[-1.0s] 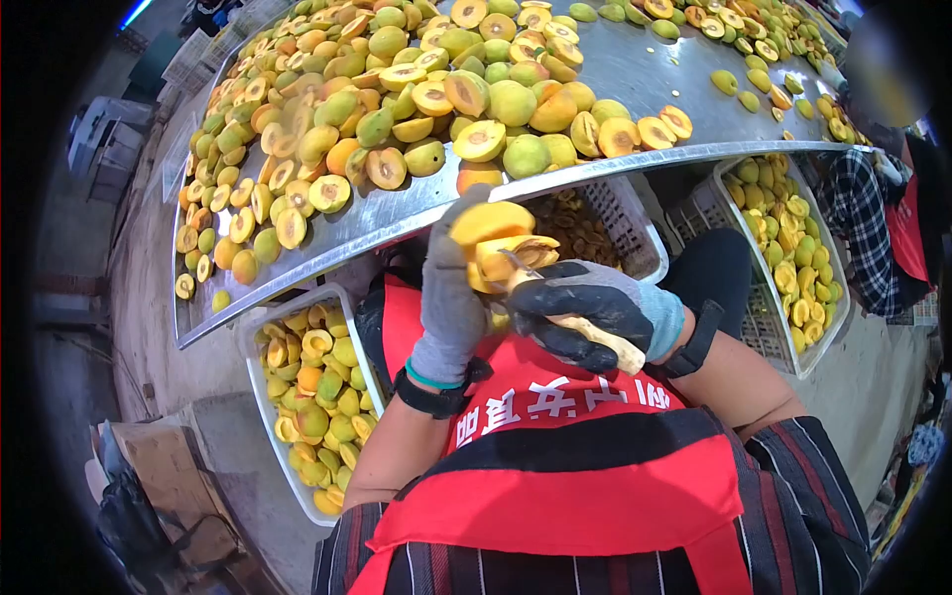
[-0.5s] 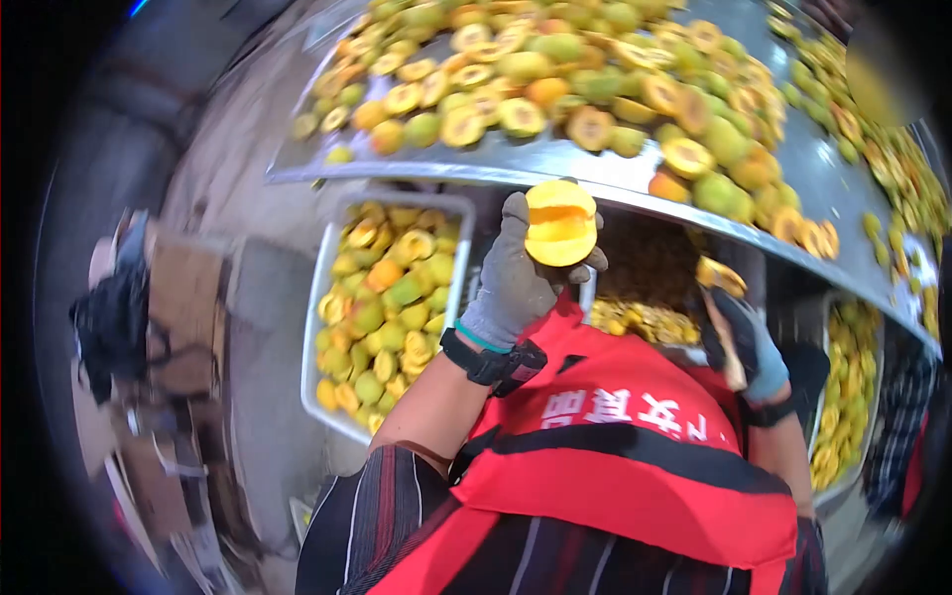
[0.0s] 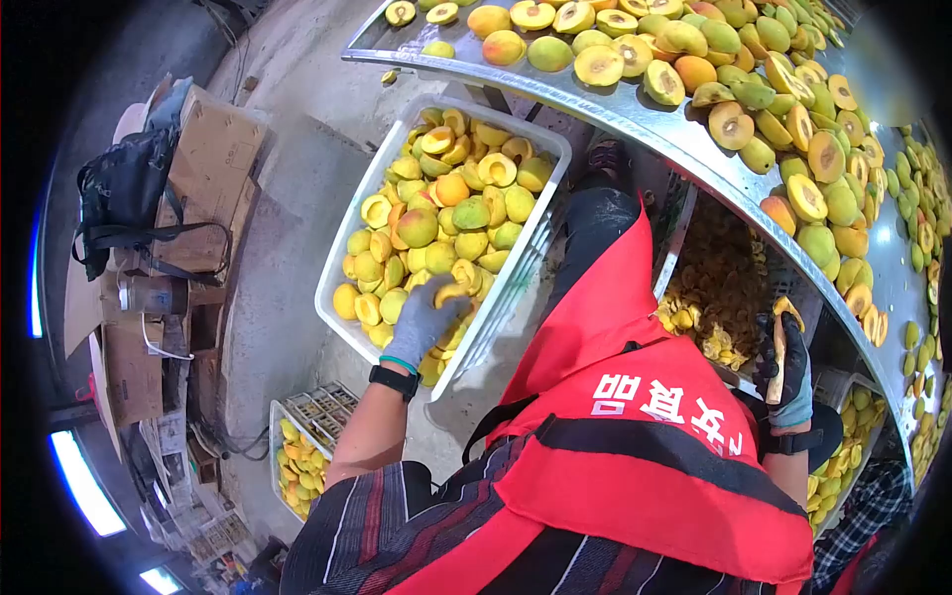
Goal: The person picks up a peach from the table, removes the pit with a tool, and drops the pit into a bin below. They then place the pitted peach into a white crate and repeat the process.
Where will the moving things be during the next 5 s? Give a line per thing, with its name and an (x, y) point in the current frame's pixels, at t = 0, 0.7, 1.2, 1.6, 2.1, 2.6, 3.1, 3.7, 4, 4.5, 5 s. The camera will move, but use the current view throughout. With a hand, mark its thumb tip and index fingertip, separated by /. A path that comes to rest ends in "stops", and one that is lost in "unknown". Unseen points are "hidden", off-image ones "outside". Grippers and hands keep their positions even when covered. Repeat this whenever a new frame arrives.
wooden-handled pitting tool: (779, 351) (774, 352) (765, 352) (761, 352) (763, 355) stops
left hand: (461, 301)/(447, 281) (467, 277)/(460, 264) (476, 288)/(471, 261) (493, 275)/(493, 241) (486, 285)/(490, 256) (492, 263)/(474, 262) (484, 289)/(479, 272) (484, 262)/(456, 236) (480, 266)/(457, 249) (482, 293)/(464, 267) (482, 283)/(471, 257)
right hand: (784, 325)/(777, 311) (784, 319)/(766, 320) (771, 326)/(759, 319) (769, 323)/(758, 323) (769, 330)/(760, 323) (768, 327)/(755, 321) (774, 336)/(758, 333) (768, 327)/(748, 328) stops

